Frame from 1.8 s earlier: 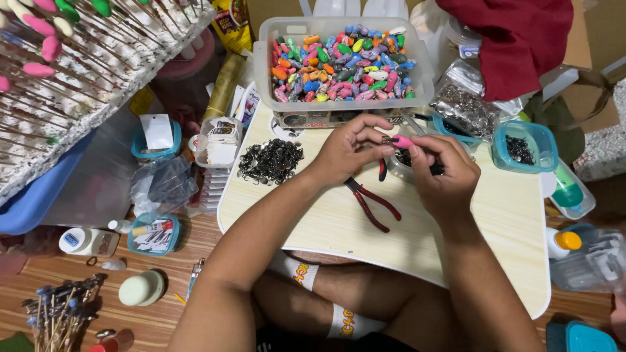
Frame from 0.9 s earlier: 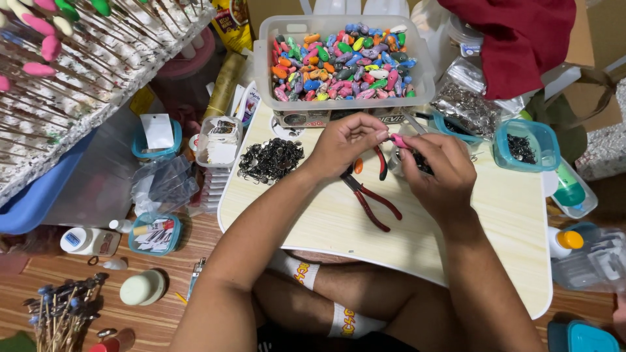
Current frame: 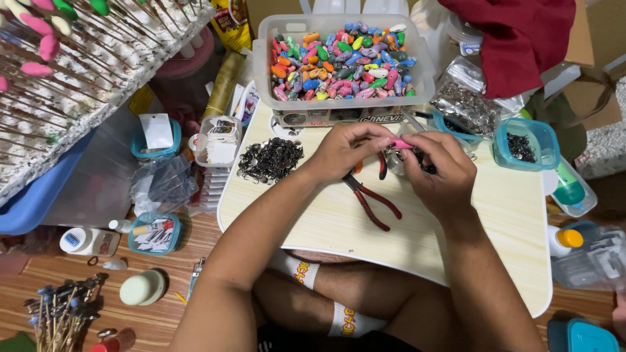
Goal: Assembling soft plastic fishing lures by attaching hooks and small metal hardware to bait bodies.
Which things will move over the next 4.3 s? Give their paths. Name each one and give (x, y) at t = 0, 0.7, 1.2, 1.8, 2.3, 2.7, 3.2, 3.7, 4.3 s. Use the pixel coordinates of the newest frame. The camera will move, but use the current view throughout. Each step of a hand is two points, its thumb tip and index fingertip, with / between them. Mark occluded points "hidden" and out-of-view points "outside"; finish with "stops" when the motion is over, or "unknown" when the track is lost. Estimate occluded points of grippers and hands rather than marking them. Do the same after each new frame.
pink soft lure body: (401, 144) (402, 141) (400, 147) (390, 155) (395, 144) (391, 149) (389, 156) (388, 153) (381, 129)
left hand: (386, 142)/(393, 137) (386, 145)/(388, 139) (385, 145)/(393, 129) (392, 150)/(395, 144) (392, 146)/(392, 143) (390, 147)/(391, 146) (390, 146)/(395, 142) (394, 161)/(381, 145) (378, 127)/(368, 119)
right hand: (404, 145)/(404, 135) (428, 139)/(428, 136) (409, 148)/(406, 142) (403, 147)/(402, 142) (407, 144)/(405, 142) (407, 145)/(404, 142) (406, 144)/(407, 141) (402, 146)/(396, 140) (423, 141)/(426, 120)

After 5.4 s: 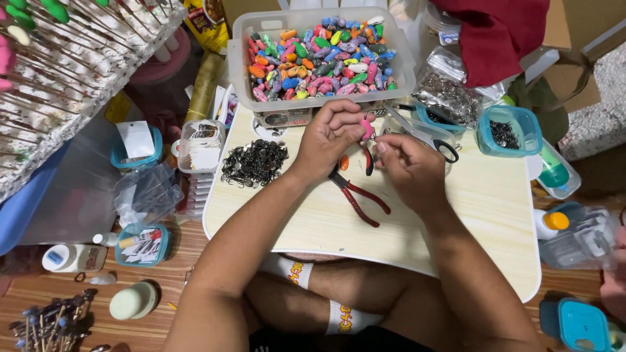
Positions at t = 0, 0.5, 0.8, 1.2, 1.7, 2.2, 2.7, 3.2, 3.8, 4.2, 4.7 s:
pink soft lure body: (366, 129) (374, 151) (370, 151) (369, 147) (370, 146) (375, 142) (374, 142) (375, 142) (374, 140) (374, 140) (369, 128)
left hand: (363, 127)/(358, 104) (370, 145)/(381, 141) (368, 145)/(374, 140) (366, 140)/(369, 144) (366, 137)/(373, 134) (372, 147)/(381, 135) (370, 148)/(379, 133) (372, 149)/(378, 134) (368, 148)/(374, 129) (369, 148)/(374, 127) (362, 136)/(365, 118)
right hand: (381, 148)/(377, 141) (388, 145)/(384, 143) (381, 155)/(379, 145) (379, 152)/(380, 141) (380, 151)/(382, 140) (388, 148)/(392, 134) (385, 150)/(390, 135) (385, 150)/(390, 135) (377, 154)/(389, 138) (378, 153)/(389, 142) (377, 160)/(390, 150)

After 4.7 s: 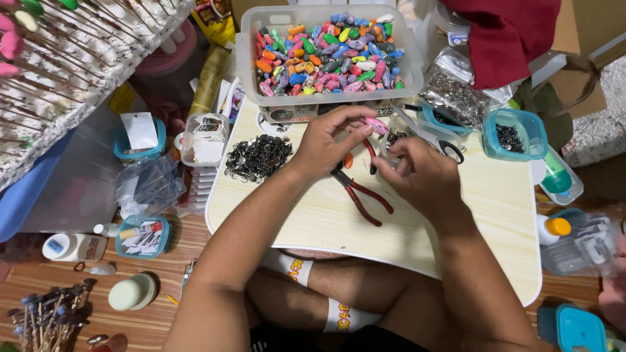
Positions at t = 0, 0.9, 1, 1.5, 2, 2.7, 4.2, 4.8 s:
pink soft lure body: (377, 126) (356, 110) (361, 112) (375, 130) (380, 137) (381, 141) (368, 143) (364, 137)
red-handled long-nose pliers: (358, 193) (394, 177) (431, 163) (441, 153) (434, 161) (433, 163) (410, 172) (406, 169)
left hand: (370, 133)/(373, 116) (359, 119)/(359, 99) (364, 122)/(367, 101) (378, 139)/(386, 126) (383, 145)/(391, 132) (381, 148)/(391, 133) (368, 151)/(381, 142) (365, 146)/(378, 135)
right hand: (383, 159)/(397, 149) (416, 197)/(406, 201) (422, 179)/(416, 187) (426, 156)/(422, 142) (425, 165)/(419, 150) (423, 168)/(416, 153) (397, 177)/(411, 193) (398, 171)/(399, 183)

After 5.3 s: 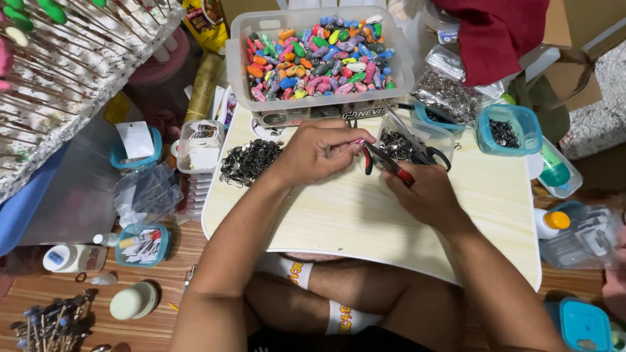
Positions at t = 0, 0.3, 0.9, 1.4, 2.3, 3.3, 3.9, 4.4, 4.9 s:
pink soft lure body: (358, 143) (349, 136) (354, 120) (370, 135) (381, 154) stops
red-handled long-nose pliers: (399, 172) (397, 169) (409, 145) stops
left hand: (357, 151)/(371, 141) (350, 144)/(364, 133) (355, 129)/(349, 119) (366, 143)/(366, 130) (379, 162)/(385, 148) stops
right hand: (385, 176)/(403, 195) (392, 173)/(395, 174) (393, 151)/(399, 131) (395, 148)/(402, 131) (394, 163)/(392, 150) (392, 166)/(394, 151) (390, 168)/(395, 153) (387, 169)/(395, 155) (384, 171)/(397, 159)

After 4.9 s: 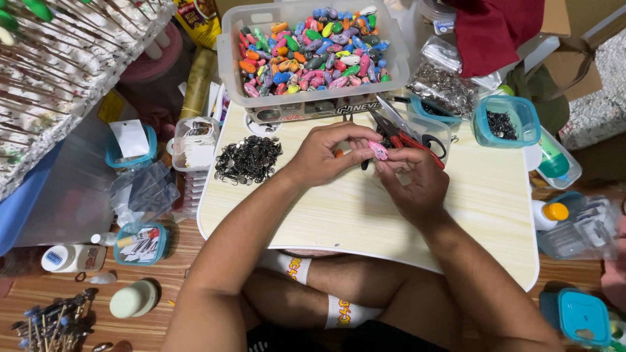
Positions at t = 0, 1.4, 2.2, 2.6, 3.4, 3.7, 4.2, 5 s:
pink soft lure body: (378, 151) (371, 145) (371, 140) (335, 120) hidden hidden (318, 138) (318, 138)
orange soft lure body: (338, 153) (338, 153) (338, 153) (338, 153) (341, 157) (357, 157) (393, 157) (386, 195)
left hand: (373, 155)/(377, 140) (368, 151)/(368, 139) (363, 144)/(367, 128) (338, 121)/(331, 118) (342, 166)/(341, 154) (343, 157)/(343, 150) (381, 156)/(389, 132) (381, 187)/(382, 173)
right hand: (380, 165)/(393, 153) (374, 169)/(379, 150) (382, 162)/(390, 144) (381, 158)/(389, 142) (420, 140)/(419, 128) (437, 127)/(434, 121) (396, 162)/(395, 145) (385, 182)/(380, 182)

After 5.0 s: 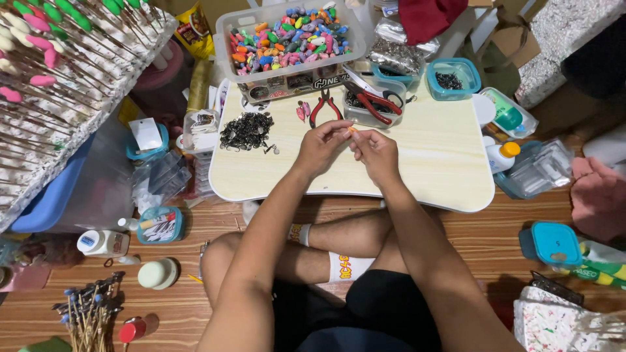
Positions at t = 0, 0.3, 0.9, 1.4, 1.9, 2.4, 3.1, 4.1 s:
left hand: (351, 134)/(351, 124) (345, 129)/(347, 117) (336, 122)/(346, 116) (339, 123)/(339, 114) (345, 125)/(345, 114) (344, 121)/(345, 123) (339, 118)/(342, 124) (339, 115)/(340, 121)
right hand: (356, 133)/(352, 135) (364, 136)/(354, 131) (348, 137)/(352, 128) (355, 132)/(351, 133) (346, 133)/(345, 133) (345, 134)/(342, 145) (344, 143)/(342, 154) (346, 145)/(353, 161)

